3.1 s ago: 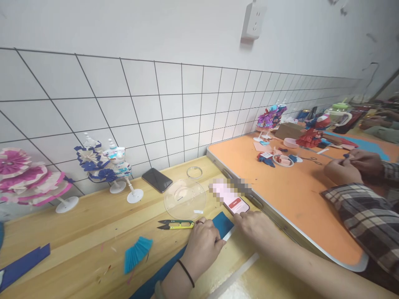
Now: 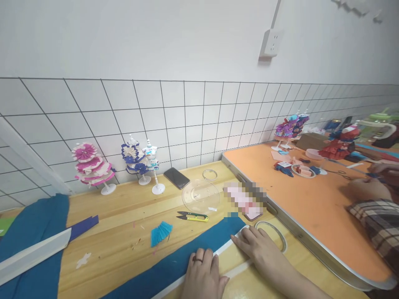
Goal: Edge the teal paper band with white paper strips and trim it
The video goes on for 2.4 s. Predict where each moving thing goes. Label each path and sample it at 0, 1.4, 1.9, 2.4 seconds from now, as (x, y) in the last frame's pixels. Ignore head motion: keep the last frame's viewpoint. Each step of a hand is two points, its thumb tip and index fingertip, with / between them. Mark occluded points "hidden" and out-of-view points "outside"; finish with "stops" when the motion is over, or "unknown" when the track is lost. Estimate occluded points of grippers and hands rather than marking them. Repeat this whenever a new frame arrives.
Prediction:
left hand: (225, 278)/(219, 259) (229, 295)/(216, 262) unknown
right hand: (244, 244)/(233, 238) (256, 234)/(244, 230) (221, 265)/(216, 262) outside

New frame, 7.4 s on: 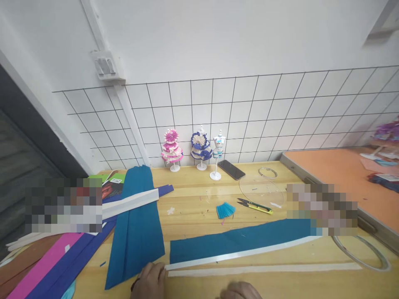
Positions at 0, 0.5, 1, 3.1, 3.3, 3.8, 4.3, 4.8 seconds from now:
long white paper strip: (256, 269) (256, 269) (262, 267) (210, 226) (211, 212) (215, 208) stops

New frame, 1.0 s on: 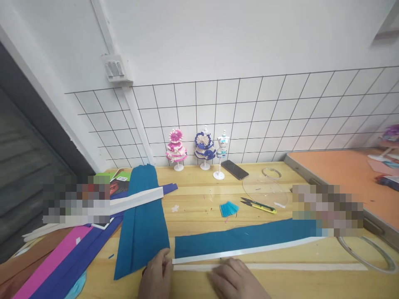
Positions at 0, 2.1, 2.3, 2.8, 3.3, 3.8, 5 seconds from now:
long white paper strip: (265, 266) (214, 224) (215, 210) (218, 206) stops
left hand: (168, 259)/(171, 255) (168, 240)/(170, 238) (172, 222)/(174, 224) (167, 227)/(166, 239) (166, 259)/(167, 269) (170, 259)/(172, 265) (176, 256)/(165, 261)

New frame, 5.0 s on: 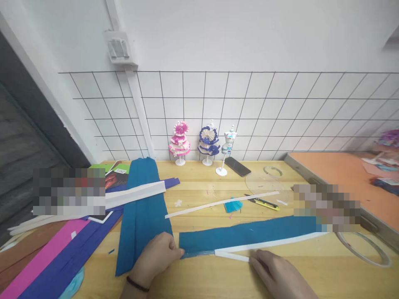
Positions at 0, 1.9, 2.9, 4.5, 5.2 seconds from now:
long white paper strip: (222, 202) (222, 202) (223, 201) (267, 262) (276, 266)
white double-sided tape backing strip: (249, 248) (261, 247) (271, 250) stops
left hand: (182, 250)/(171, 255) (207, 250)/(212, 237) (218, 258)/(220, 238) (200, 256)/(203, 261) (199, 261)/(203, 265)
right hand: (253, 257)/(257, 273) (342, 265)/(341, 269) (235, 209)/(232, 212) (292, 259)/(289, 257) (216, 261)/(211, 269)

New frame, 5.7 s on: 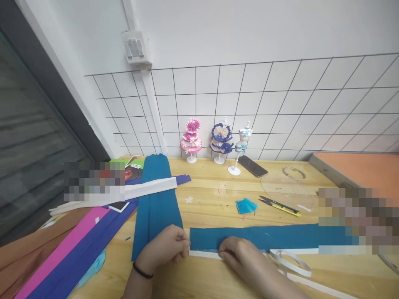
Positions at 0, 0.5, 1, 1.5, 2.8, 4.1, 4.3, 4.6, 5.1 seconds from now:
long white paper strip: (296, 279) (296, 278) (295, 271) (295, 279) (304, 284) (299, 279) (299, 279) (299, 279) (294, 275)
left hand: (188, 244)/(187, 254) (187, 253)/(186, 254) (190, 251)/(189, 253) (188, 257)/(193, 248) (186, 253)/(187, 259) (189, 256)/(191, 258) (191, 255)/(191, 258) (189, 252)/(189, 259) (186, 249)/(186, 255)
right hand: (225, 251)/(222, 261) (227, 251)/(225, 261) (226, 251)/(224, 260) (218, 269)/(218, 278) (229, 253)/(229, 264) (229, 254)/(228, 265) (229, 255)/(227, 265) (229, 255)/(227, 264) (231, 249)/(230, 259)

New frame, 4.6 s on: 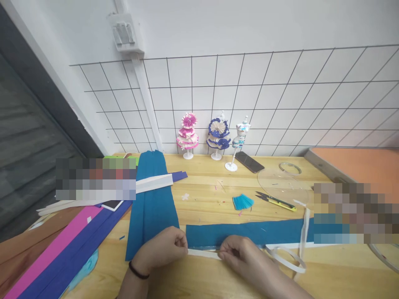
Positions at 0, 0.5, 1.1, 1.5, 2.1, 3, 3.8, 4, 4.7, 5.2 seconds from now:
long white paper strip: (295, 275) (290, 270) (287, 266) (287, 267) (288, 266) (288, 264) (290, 265) (291, 264) (295, 252) (293, 248)
left hand: (185, 250)/(185, 257) (182, 247)/(182, 254) (181, 248)/(182, 253) (181, 248)/(182, 252) (180, 248)/(181, 252) (180, 247)/(180, 249) (211, 236)/(215, 240) (213, 240)/(216, 246) (218, 245)/(217, 246) (221, 243)/(217, 243)
right hand: (225, 252)/(224, 261) (227, 246)/(226, 256) (227, 242)/(228, 252) (228, 244)/(229, 252) (228, 245)/(228, 252) (229, 246)/(229, 252) (230, 246)/(227, 251) (230, 246)/(227, 249) (239, 239)/(235, 237) (249, 245)/(244, 242)

